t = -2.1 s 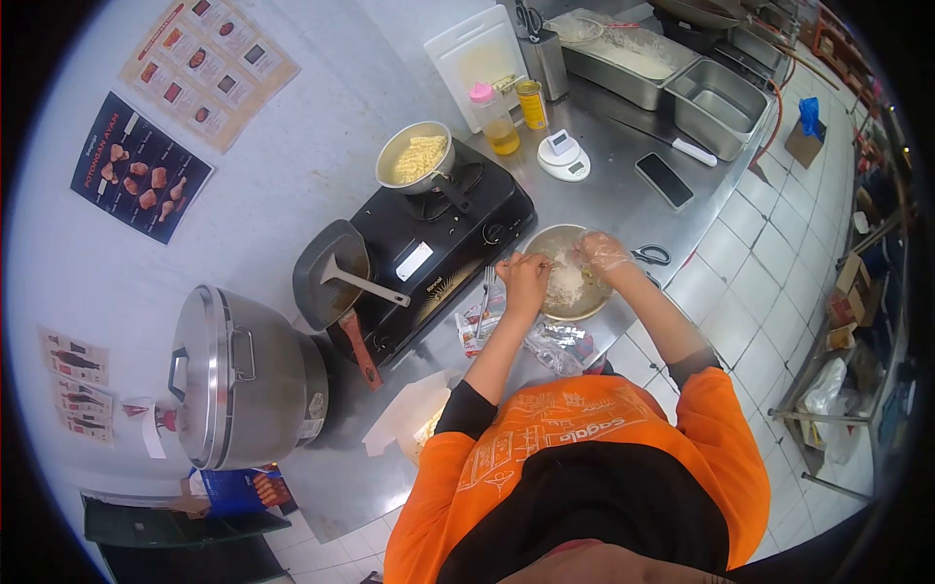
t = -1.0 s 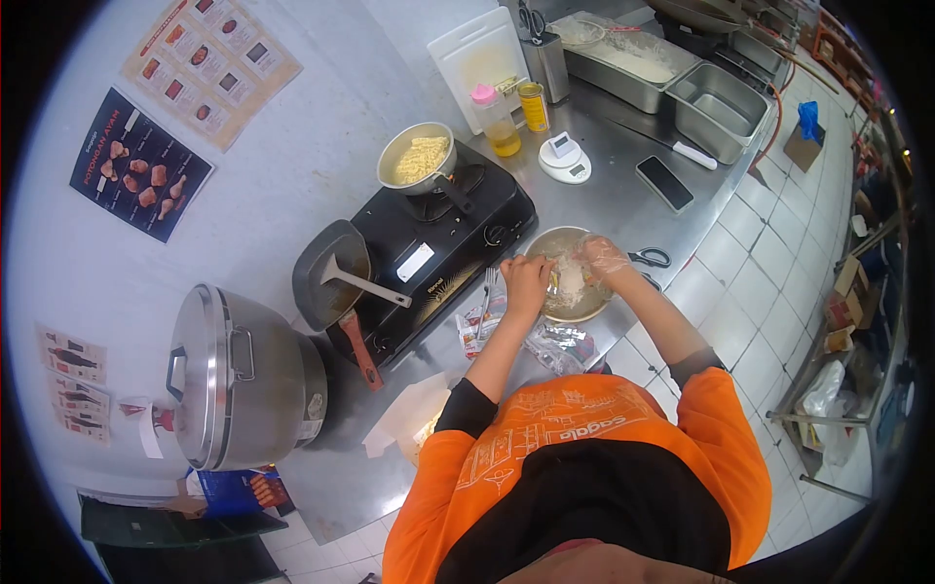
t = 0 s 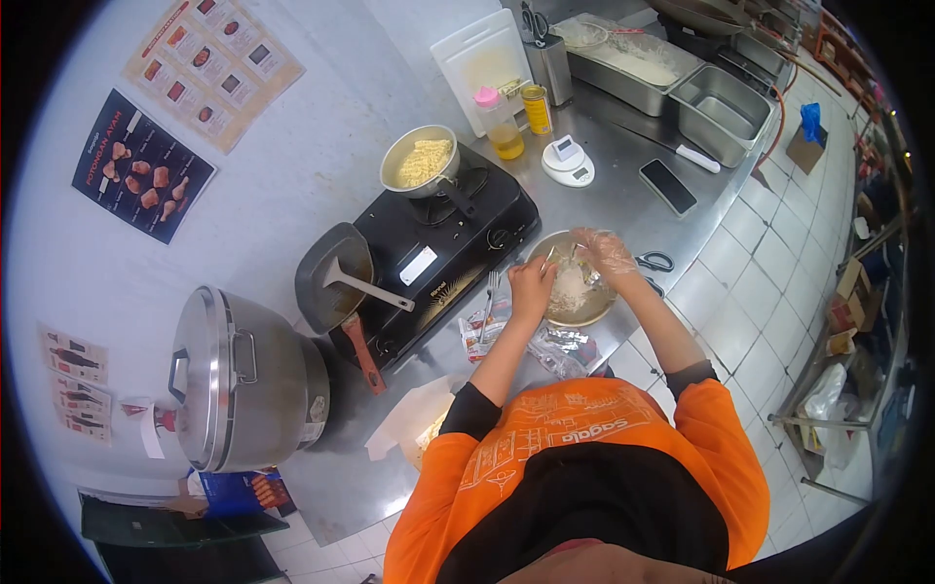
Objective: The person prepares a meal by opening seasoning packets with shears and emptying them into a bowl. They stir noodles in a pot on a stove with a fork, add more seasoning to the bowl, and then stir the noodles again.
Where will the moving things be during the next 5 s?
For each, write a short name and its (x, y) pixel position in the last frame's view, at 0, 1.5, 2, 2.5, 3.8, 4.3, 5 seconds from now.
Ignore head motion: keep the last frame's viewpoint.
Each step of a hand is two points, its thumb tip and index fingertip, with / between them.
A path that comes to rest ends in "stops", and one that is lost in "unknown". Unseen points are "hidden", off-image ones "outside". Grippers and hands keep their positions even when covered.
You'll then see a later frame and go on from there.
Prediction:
silver foil seasoning sachet: (567, 260) (561, 251) (563, 263) (567, 258) (562, 264) (572, 263) (585, 253)
left hand: (554, 262)/(548, 262) (542, 261)/(537, 257) (556, 268)/(553, 267) (552, 269)/(551, 266) (552, 264)/(552, 258) (556, 266)/(556, 260) (569, 365)/(566, 348)
right hand: (581, 250)/(576, 236) (582, 246)/(577, 232) (569, 262)/(569, 255) (575, 256)/(578, 251) (571, 270)/(571, 266) (575, 259)/(579, 250) (582, 256)/(585, 246)

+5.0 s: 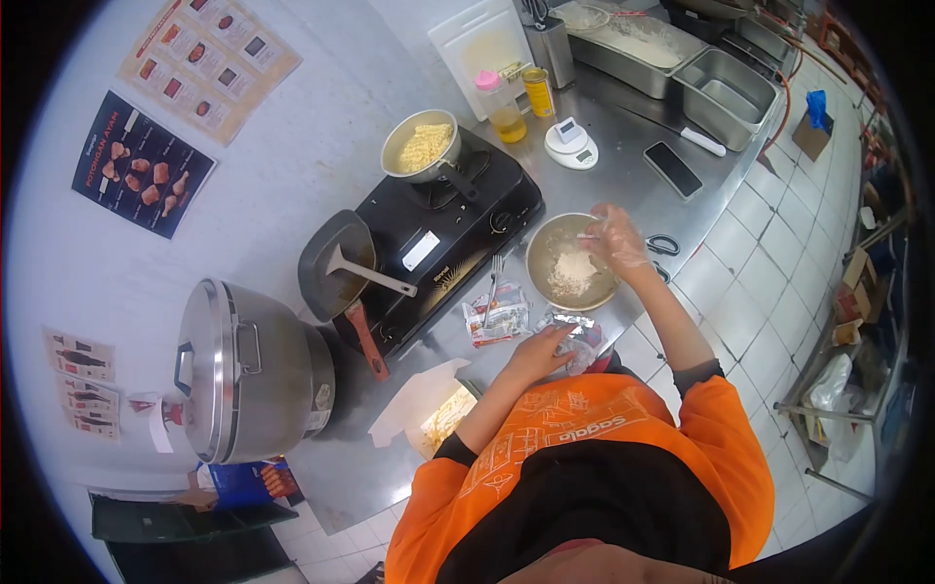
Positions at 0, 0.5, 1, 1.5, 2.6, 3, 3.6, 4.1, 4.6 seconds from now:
silver foil seasoning sachet: (589, 237) (589, 242) (586, 246) (557, 337) (370, 373) (354, 469) (397, 460) (384, 450) (384, 450)
empty noodle wrapper: (574, 340) (578, 339) (567, 346) (557, 356) (379, 417) (362, 480) (402, 463) (391, 450) (391, 450)
red and white noodle wrapper: (495, 315) (495, 315) (495, 315) (495, 315) (488, 315) (489, 318) (493, 321) (495, 336) (504, 334)
left hand: (574, 350)/(571, 333) (569, 349)/(560, 330) (543, 351)/(551, 340) (556, 362)/(547, 340) (377, 417)/(356, 423) (369, 484)/(352, 486) (397, 468)/(378, 469) (453, 402)/(449, 391) (519, 364)/(505, 343)
right hand: (586, 240)/(588, 229) (587, 246)/(595, 239) (597, 240)/(604, 233) (556, 335)/(562, 325) (491, 325)/(491, 303) (494, 331)/(493, 317) (489, 313)/(494, 309) (492, 323)/(492, 317) (512, 304)/(509, 299)

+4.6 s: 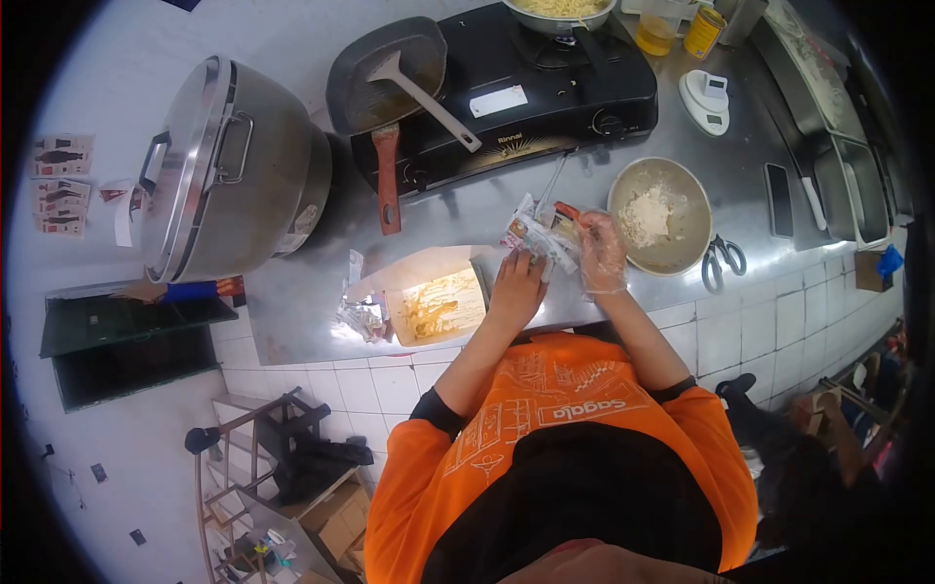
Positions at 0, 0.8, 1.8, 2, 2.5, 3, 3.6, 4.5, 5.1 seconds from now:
red and black sauce sachet strip: (565, 218) (566, 224) (559, 209) (561, 216) (540, 267) (537, 258) (521, 267) (550, 243) (554, 233)
red and black sauce sachet strip: hidden hidden hidden hidden hidden hidden (634, 201) (575, 287) (568, 266)
beige mixing bowl: (659, 216) (659, 216) (659, 216) (659, 216) (659, 216) (659, 216) (689, 174) stops
left hand: (545, 281)/(543, 251) (356, 310)/(328, 314) (341, 311)/(311, 322) (315, 317)/(286, 337) (540, 281)/(518, 243) (536, 265)/(527, 242) (529, 275)/(524, 254) (528, 245)/(542, 224) (544, 239)/(544, 216)
right hand: (583, 223)/(584, 217) (576, 205)/(577, 199) (569, 187)/(563, 171) (562, 197)/(559, 186) (580, 270)/(580, 260) (676, 248)/(664, 255) (703, 215)/(695, 220) (582, 264)/(578, 253) (585, 252)/(591, 237)

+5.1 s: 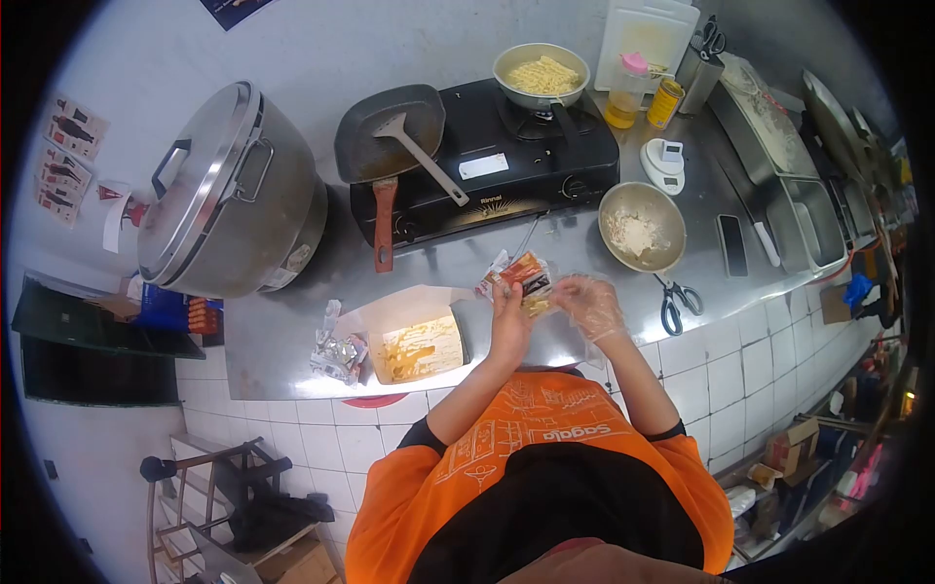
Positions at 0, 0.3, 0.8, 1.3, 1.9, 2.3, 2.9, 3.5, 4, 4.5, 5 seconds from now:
red and black sauce sachet strip: (527, 276) (534, 268) (519, 278) (527, 280) (562, 296) (552, 292) (544, 286) (543, 275) (562, 258) (570, 263) (570, 264)
beige mixing bowl: (641, 228) (641, 228) (641, 228) (641, 228) (641, 228) (641, 228) (607, 253) (581, 271) stops
black-handled kitchen shears: (673, 296) (673, 296) (673, 296) (673, 296) (673, 296) (673, 296) (673, 296) (670, 295) (619, 325) (611, 322) (613, 318)
left hand: (519, 281)/(518, 262) (508, 273)/(523, 259) (519, 294)/(518, 256) (535, 294)/(520, 258) (534, 283)/(555, 271) (554, 298)/(557, 282) (542, 288)/(548, 267) (531, 264)/(543, 251) (553, 250)/(564, 243) (565, 257)/(573, 245) (568, 258)/(574, 245)
right hand: (553, 292)/(559, 280) (543, 293)/(543, 292) (536, 307)/(532, 299) (548, 286)/(554, 285) (583, 300)/(574, 300) (585, 281)/(583, 287) (617, 284)/(609, 288) (675, 314)/(689, 307) (602, 362)/(630, 328) (590, 362)/(626, 330) (589, 361)/(629, 329)

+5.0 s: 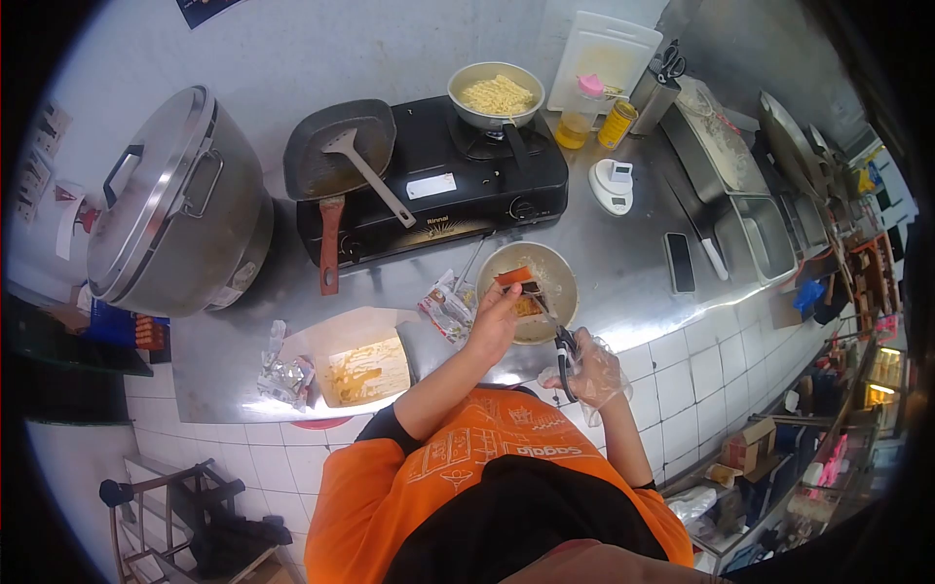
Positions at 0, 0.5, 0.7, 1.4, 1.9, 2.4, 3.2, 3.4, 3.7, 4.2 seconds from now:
left hand: (516, 282)/(522, 268) (515, 283)/(521, 271) (506, 274)/(512, 263) (518, 285)/(524, 273) (511, 280)/(517, 267) (508, 279)/(516, 266) (512, 285)/(519, 274) (505, 278)/(512, 267) (517, 290)/(524, 280) (520, 295)/(528, 287)
right hand: (539, 382)/(578, 349) (536, 383)/(574, 349) (538, 382)/(577, 355) (533, 379)/(570, 341) (531, 375)/(570, 347) (530, 372)/(566, 345) (526, 370)/(564, 330) (531, 374)/(567, 342) stops

